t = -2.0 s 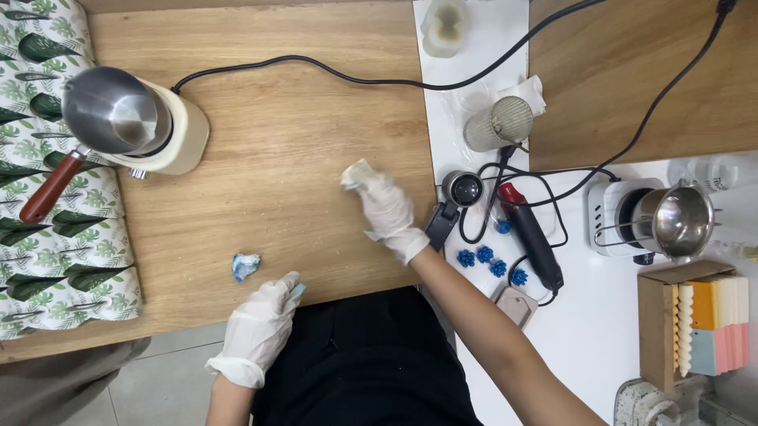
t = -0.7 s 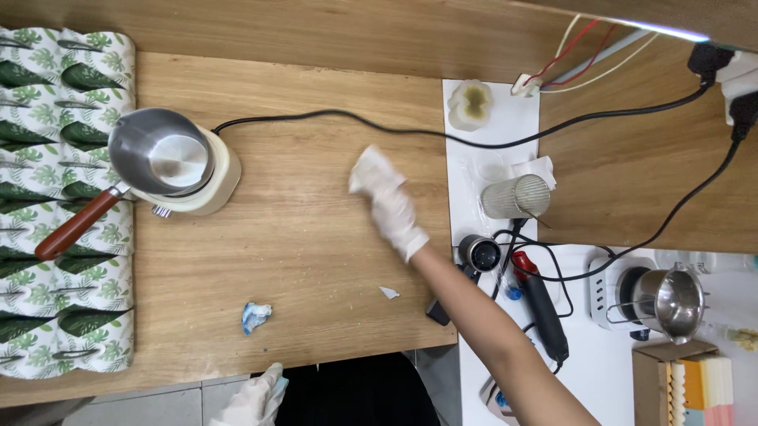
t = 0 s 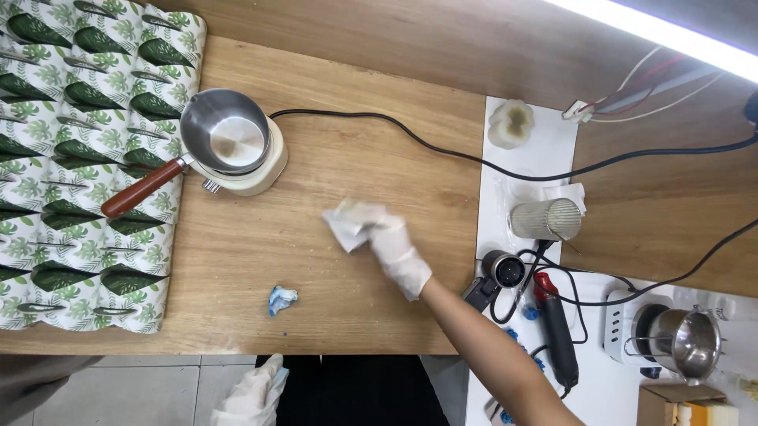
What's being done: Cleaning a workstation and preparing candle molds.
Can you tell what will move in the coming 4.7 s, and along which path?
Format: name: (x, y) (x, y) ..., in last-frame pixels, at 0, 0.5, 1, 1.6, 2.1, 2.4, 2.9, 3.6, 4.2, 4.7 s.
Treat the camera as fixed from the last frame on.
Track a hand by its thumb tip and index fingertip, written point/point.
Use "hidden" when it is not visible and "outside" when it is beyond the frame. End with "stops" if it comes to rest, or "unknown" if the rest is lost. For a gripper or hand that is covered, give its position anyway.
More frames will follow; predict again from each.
white wiping tissue: (346, 225) (454, 145) (356, 69) (331, 120) (349, 115) (317, 114) (387, 169) (367, 239) (353, 226) (258, 175)
cream electric wax heater: (251, 162) (251, 162) (251, 162) (251, 162) (251, 162) (251, 162) (277, 155) (308, 131) stops
steel pot with wooden handle: (224, 133) (224, 133) (224, 133) (224, 133) (224, 133) (224, 133) (253, 125) (326, 89) stops
leaf-patterned gift box: hidden hidden hidden hidden hidden hidden (188, 121) (225, 131) (219, 107) (163, 105)
left hand: (276, 386)/(278, 356) (275, 372)/(277, 348) (266, 377)/(261, 356) (252, 374)/(251, 345) (264, 351)/(263, 333) (276, 333)/(277, 310) (278, 180)/(226, 147) (307, 175)/(258, 120) (253, 136)/(254, 132) (189, 134)/(188, 119)
right hand: (362, 223)/(350, 216) (437, 167)/(442, 143) (361, 66)/(358, 56) (335, 140)/(327, 149) (350, 119)/(338, 106) (323, 133)/(299, 108) (395, 163)/(394, 150) (383, 251)/(367, 239) (369, 233)/(355, 218) (284, 181)/(266, 164)

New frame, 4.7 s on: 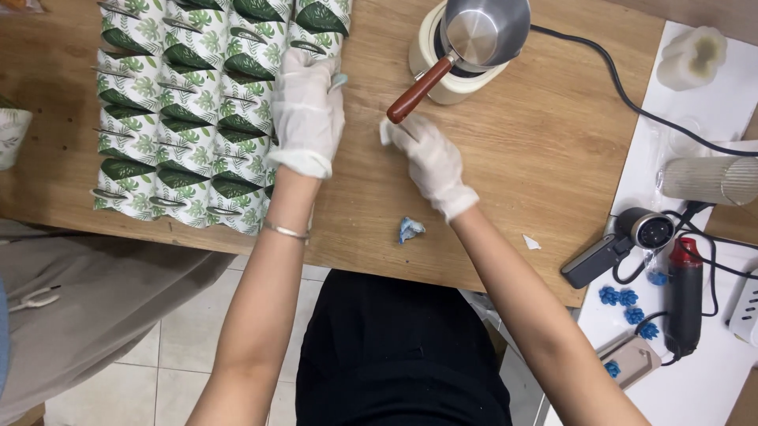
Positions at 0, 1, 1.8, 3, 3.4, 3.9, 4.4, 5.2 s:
white wiping tissue: (391, 130) (344, 104) (431, 206) (322, 219) (400, 203) (459, 194) (446, 225) (466, 214)
crumpled blue-stained tissue: (411, 230) (352, 269) (307, 308) (303, 258) (330, 296) (333, 298) (317, 298) (340, 310)
leaf-patterned gift box: (313, 50) (311, 77) stops
leaf-patterned gift box: (304, 124) (304, 124) (330, 181) (303, 131) stops
leaf-patterned gift box: (294, 175) (294, 175) (288, 217) (291, 183) stops
leaf-patterned gift box: (287, 221) (287, 221) (279, 261) (284, 218) (286, 230) stops
left hand: (330, 82)/(331, 67) (344, 276)/(349, 263) (308, 307)/(299, 302) (298, 268)/(298, 260) (324, 302)/(319, 295) (330, 305)/(321, 299) (312, 306)/(301, 301) (333, 318)/(322, 309)
right hand: (406, 138)/(392, 118) (360, 118)/(337, 102) (356, 211)/(373, 162) (327, 233)/(320, 216) (396, 209)/(395, 199) (461, 195)/(459, 200) (440, 232)/(444, 226) (451, 216)/(457, 213)

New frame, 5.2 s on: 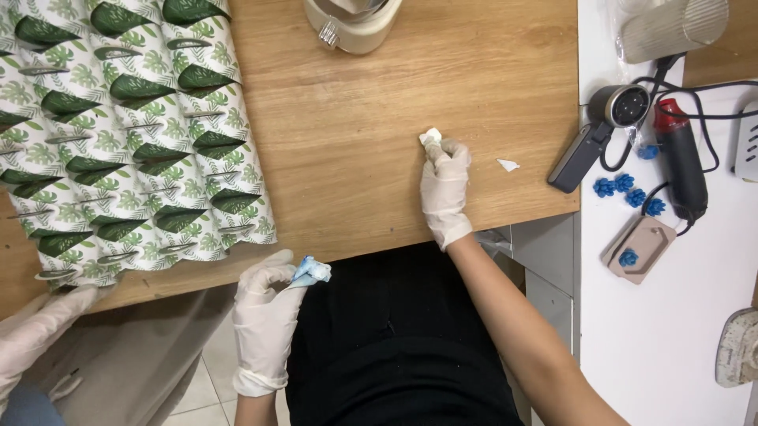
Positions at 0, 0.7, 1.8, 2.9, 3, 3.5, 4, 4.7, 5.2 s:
white wiping tissue: (431, 140) (470, 118) (376, 115) (379, 92) (330, 67) outside (395, 163) (404, 98) (354, 129)
crumpled blue-stained tissue: (311, 272) (333, 192) (303, 126) (302, 223) (301, 225) (279, 234) (285, 232) (293, 235) (289, 238)
left hand: (308, 282)/(294, 275) (330, 195)/(327, 193) (325, 149)/(314, 114) (304, 227)/(302, 216) (302, 230)/(300, 216) (279, 241)/(278, 228) (283, 239)/(282, 224) (290, 241)/(290, 228) (287, 243)/(290, 230)
right hand: (419, 148)/(425, 143) (465, 134)/(466, 127) (396, 120)/(374, 136) (395, 100)/(380, 91) (344, 48)/(328, 32) (299, 20)/outside (424, 178)/(401, 169) (428, 126)/(402, 99) (386, 153)/(357, 135)

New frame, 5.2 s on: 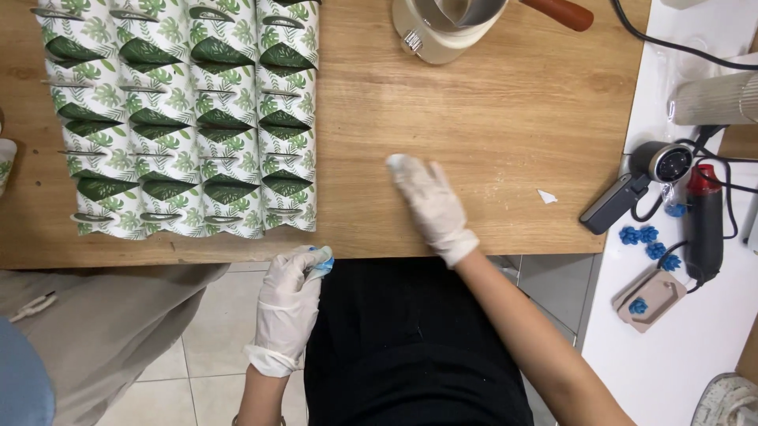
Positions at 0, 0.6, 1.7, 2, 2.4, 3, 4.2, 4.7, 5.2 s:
white wiping tissue: (398, 164) (353, 111) (687, 197) (672, 191) (688, 182) stops
crumpled blue-stained tissue: (320, 263) (318, 269) (361, 188) stops
small pointed white scrap: (547, 196) (547, 196) hidden hidden (584, 256) (711, 302) (578, 293) (547, 301) (532, 248)
ribbed glass cup: (715, 99) (715, 99) (715, 99) (715, 99) (715, 99) (715, 99) (692, 136) (635, 146) (482, 167)
long gold spoon: hidden hidden hidden hidden hidden hidden (739, 156) (691, 157) (541, 164)
left hand: (324, 269)/(327, 256) (321, 275)/(324, 260) (527, 209)/(546, 194) (531, 219)/(528, 216) (539, 244)/(534, 236) (619, 269)/(610, 258) (516, 273)/(516, 267) (494, 279)/(491, 271) (484, 229)/(482, 222)
right hand: (419, 188)/(396, 169) (366, 143)/(349, 114) (603, 215)/(623, 190) (596, 196)/(609, 172) (627, 257)/(637, 244) (663, 280)/(643, 265) (749, 150)/outside (681, 157)/(712, 151) (526, 172)/(540, 159)

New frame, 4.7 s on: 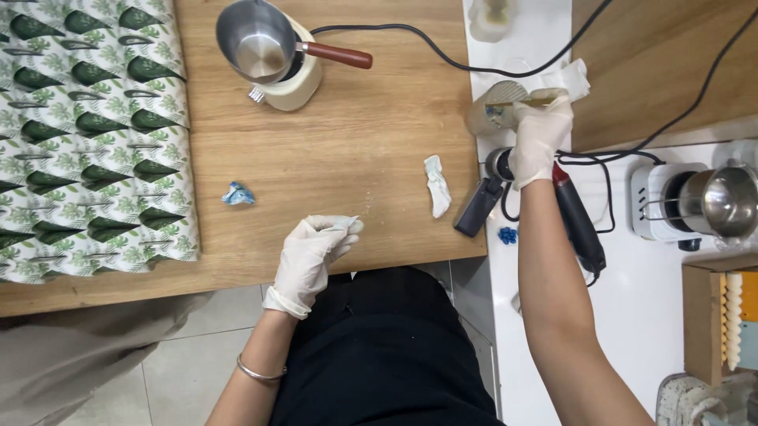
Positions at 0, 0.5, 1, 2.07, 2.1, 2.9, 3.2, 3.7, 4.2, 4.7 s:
small pointed white scrap: (351, 222) (323, 179) (335, 134) (357, 120) (358, 120) (360, 122) (360, 124) (358, 122) (363, 116) (362, 117)
ribbed glass cup: (497, 109) (353, 145) (358, 130) stops
long gold spoon: (521, 102) (367, 121) (391, 120) (415, 124) (415, 124) (416, 129) (415, 127) (414, 120) (417, 126) (424, 123)
left hand: (339, 226)/(343, 223) (311, 178)/(320, 176) (323, 140)/(334, 141) (345, 131)/(345, 130) (346, 130)/(345, 130) (351, 131)/(348, 134) (348, 133)/(347, 130) (349, 126)/(353, 122) (349, 119)/(362, 111) (356, 124)/(366, 112)
right hand: (514, 103)/(534, 92) (358, 130)/(365, 117) (406, 117)/(403, 105) (420, 112)/(418, 113) (420, 112)/(419, 113) (416, 116)/(419, 117) (417, 112)/(415, 116) (412, 108)/(416, 110) (417, 113)/(408, 121) (423, 116)/(422, 121)

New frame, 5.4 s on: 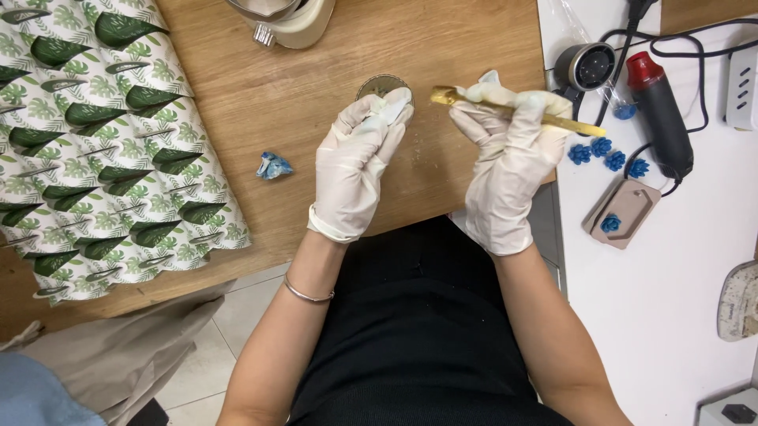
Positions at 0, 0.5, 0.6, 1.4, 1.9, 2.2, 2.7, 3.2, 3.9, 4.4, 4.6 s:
small pointed white scrap: (394, 109) (399, 108) (399, 106) (400, 112) (398, 111) (401, 119) (404, 107) (406, 98) (385, 100) stops
long gold spoon: (516, 114) (503, 115) (499, 116) (484, 128) (497, 126) (476, 135) (475, 139) (476, 137) (435, 146) (491, 89) (478, 83)
left hand: (374, 121)/(378, 101) (393, 137)/(388, 122) (397, 135)/(386, 125) (398, 129)/(396, 105) (395, 128)/(392, 107) (391, 127)/(392, 107) (384, 123)/(391, 100) (382, 123)/(389, 98) (364, 117)/(368, 98) (369, 118)/(367, 104) (370, 118)/(366, 104)
right hand: (534, 99)/(518, 97) (483, 93)/(496, 98) (482, 98)/(497, 88) (473, 114)/(472, 104) (484, 116)/(484, 106) (459, 125)/(460, 115) (461, 129)/(458, 124) (460, 129)/(457, 124) (434, 138)/(428, 130) (494, 73)/(491, 73) (490, 81)/(475, 77)

